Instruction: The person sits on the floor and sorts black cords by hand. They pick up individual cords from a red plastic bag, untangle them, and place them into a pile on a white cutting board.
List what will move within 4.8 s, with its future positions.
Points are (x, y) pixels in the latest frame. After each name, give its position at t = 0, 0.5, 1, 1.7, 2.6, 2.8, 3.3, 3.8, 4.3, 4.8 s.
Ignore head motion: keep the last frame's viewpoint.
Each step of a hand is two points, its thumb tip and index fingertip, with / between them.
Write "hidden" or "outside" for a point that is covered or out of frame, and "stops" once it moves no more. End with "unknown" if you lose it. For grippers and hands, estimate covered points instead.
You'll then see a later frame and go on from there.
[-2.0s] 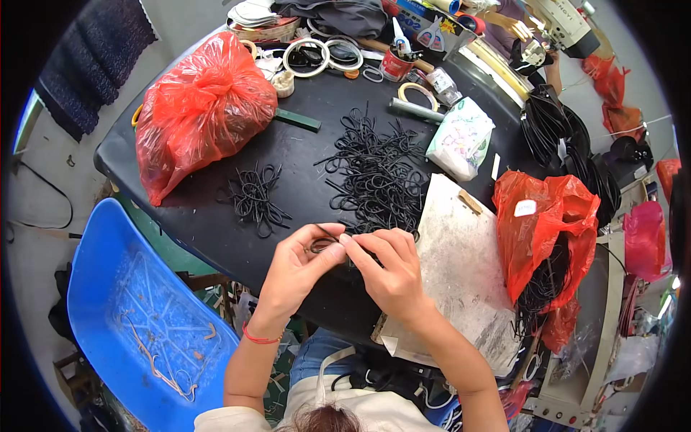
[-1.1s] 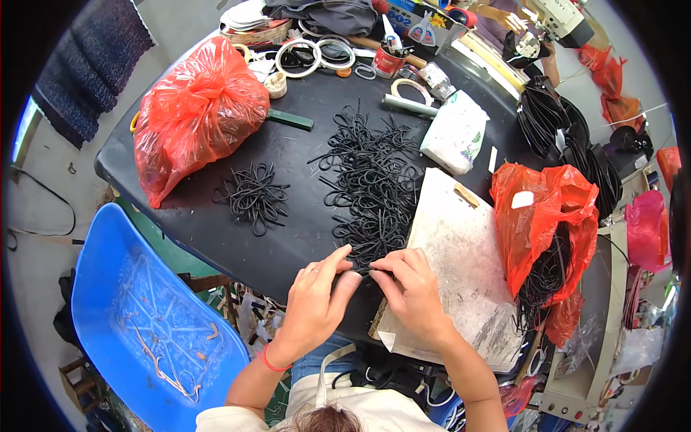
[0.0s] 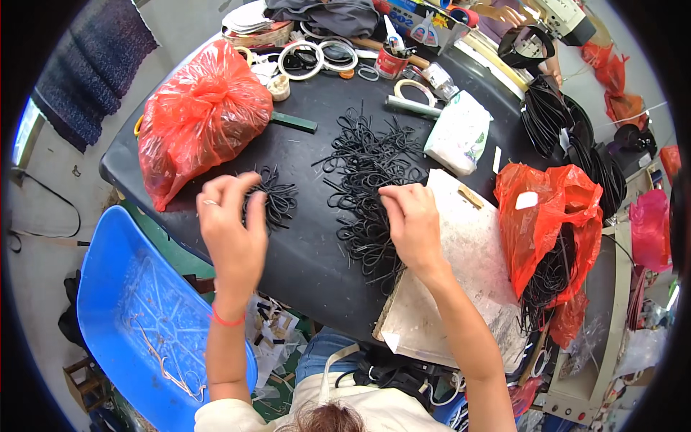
black cord bow: hidden (380, 269) (297, 223) hidden hidden hidden hidden hidden hidden hidden
black cord bow: hidden hidden hidden (419, 203) (266, 198) hidden hidden hidden hidden hidden
black cord bow: hidden hidden hidden hidden hidden (402, 190) (349, 232) hidden hidden hidden
black cord bow: hidden hidden hidden hidden hidden hidden hidden (368, 272) (332, 249) hidden
left hand: (261, 195)/(257, 182) (377, 279)/(375, 265) (295, 225)/(292, 217) (383, 220)/(379, 211) (270, 200)/(272, 184) (263, 175)/(233, 155) (350, 225)/(356, 217) (255, 190)/(228, 169) (325, 250)/(320, 232) (265, 192)/(243, 168)
right hand: (387, 201)/(384, 193) (399, 265)/(396, 259) (398, 243)/(399, 233) (416, 209)/(420, 197) (391, 210)/(395, 187) (404, 200)/(406, 185) (372, 255)/(374, 233) (381, 280)/(379, 269) (358, 286)/(359, 257) (397, 238)/(399, 224)

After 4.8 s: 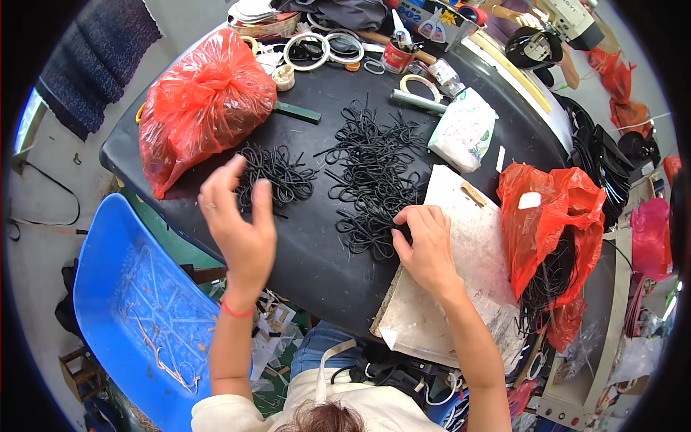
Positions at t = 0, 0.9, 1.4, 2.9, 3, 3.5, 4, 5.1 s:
black cord bow: (397, 229) (382, 247) (308, 211) hidden hidden hidden hidden hidden
black cord bow: hidden hidden hidden (353, 215) (359, 214) (249, 162) hidden hidden
left hand: (263, 182)/(241, 157) (374, 245)/(384, 242) (311, 215)/(308, 195) (289, 206)/(279, 183) (329, 248)/(325, 227) (256, 163)/(267, 156) (347, 255)/(345, 235) (272, 203)/(246, 176)
right hand: (397, 232)/(399, 219) (391, 268)/(400, 260) (400, 244)/(402, 228) (366, 222)/(362, 210) (374, 221)/(371, 207) (398, 237)/(399, 223) (386, 234)/(389, 229) (385, 252)/(385, 246)

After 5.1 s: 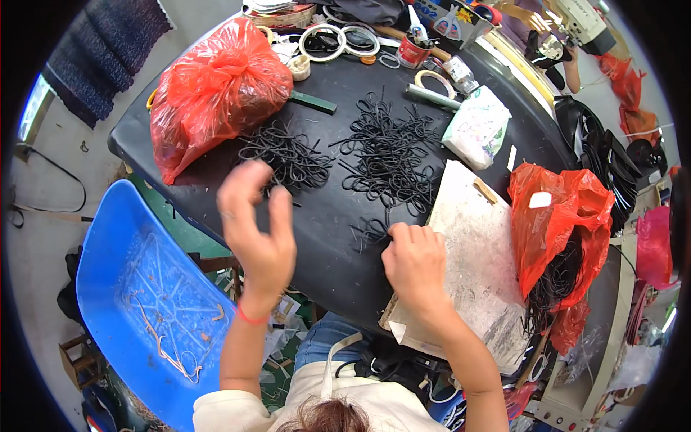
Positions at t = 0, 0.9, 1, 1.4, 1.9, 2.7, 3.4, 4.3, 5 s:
pile of black cord bows: (389, 153) (389, 153) (389, 153) (389, 153) (389, 153) (389, 153) (393, 149) (501, 273) (502, 274)
black cord bow: hidden (419, 195) (417, 207) (370, 233) hidden hidden hidden hidden hidden
left hand: (283, 191)/(258, 163) (254, 148)/(224, 128) (297, 196)/(283, 168) (365, 239)/(384, 239) (255, 135)/(236, 124) (387, 247)/(389, 242) (403, 216)/(378, 136) (449, 301)/(486, 247) (369, 252)/(376, 239)
right hand: (395, 245)/(395, 239) (423, 206)/(423, 191) (421, 220)/(421, 206) (387, 285)/(378, 260) (408, 204)/(411, 183) (407, 244)/(405, 242) (370, 115)/(393, 87) (501, 275)/(508, 261) (466, 292)/(463, 279)

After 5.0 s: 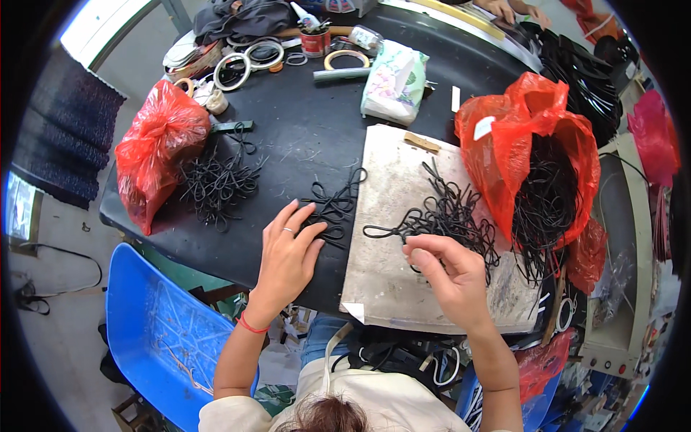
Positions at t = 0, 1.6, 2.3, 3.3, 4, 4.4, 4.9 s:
black cord bow: hidden hidden hidden hidden hidden (400, 239) (319, 217)
left hand: (317, 241)/(321, 227) (336, 253)/(335, 244) (389, 251)/(396, 243) (381, 244)/(379, 238) (390, 239)/(393, 225) (378, 240)/(375, 232) (299, 204)/(297, 198)
right hand: (416, 256)/(410, 243) (429, 272)/(433, 253) (453, 247)/(456, 237) (439, 264)/(444, 253) (458, 233)/(455, 216) (451, 238)/(455, 226) (446, 256)/(447, 242)

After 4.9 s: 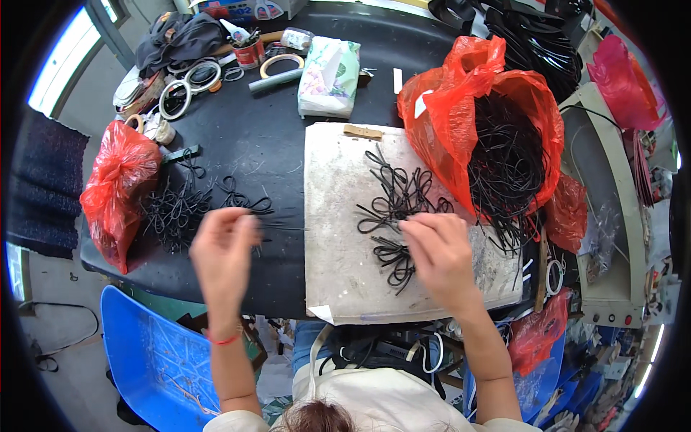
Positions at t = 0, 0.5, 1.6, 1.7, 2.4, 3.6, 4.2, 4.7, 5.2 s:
left hand: (248, 218)/(246, 212) (381, 269)/(386, 250) (230, 231)/(231, 217) (235, 239)/(236, 214) (351, 253)/(331, 219) (320, 220)/(318, 202) (322, 247)/(335, 216) (351, 232)/(342, 205) (327, 242)/(339, 225)
right hand: (406, 243)/(403, 228) (413, 260)/(413, 246) (412, 279)/(409, 256) (407, 280)/(402, 257) (387, 247)/(391, 234) (360, 246)/(367, 226) (348, 244)/(350, 233) (393, 222)/(397, 208) (451, 254)/(458, 238)

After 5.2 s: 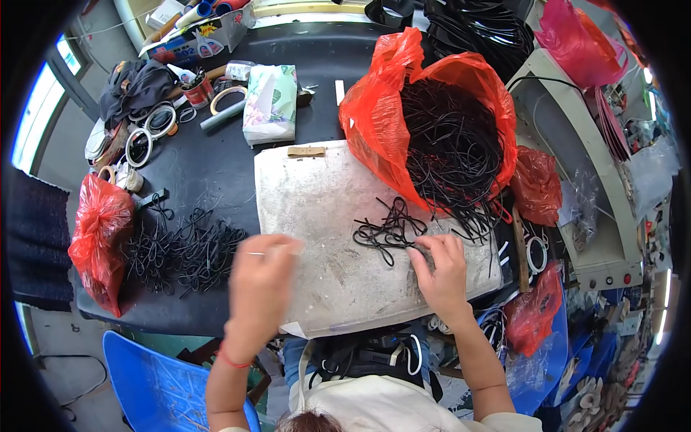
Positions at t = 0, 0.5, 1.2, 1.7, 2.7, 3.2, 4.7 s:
pile of black cord bows: (391, 229) (391, 229) (391, 229) (366, 231) hidden hidden hidden
heap of black cord bows: (178, 254) (178, 254) (178, 254) (178, 254) (178, 254) (178, 254) (196, 153)
loose black cord: hidden hidden hidden hidden (430, 213) (391, 246) (397, 254)
left hand: (285, 262)/(293, 245) (364, 295)/(371, 280) (363, 302)/(375, 277) (344, 306)/(342, 288) (364, 263)/(364, 248) (372, 252)/(377, 236) (194, 157)/(185, 142)
right hand: (413, 253)/(417, 236) (402, 277)/(402, 269) (403, 265)/(399, 246) (395, 255)/(389, 235) (422, 225)/(424, 219) (386, 265)/(397, 237) (205, 201)/(209, 152)

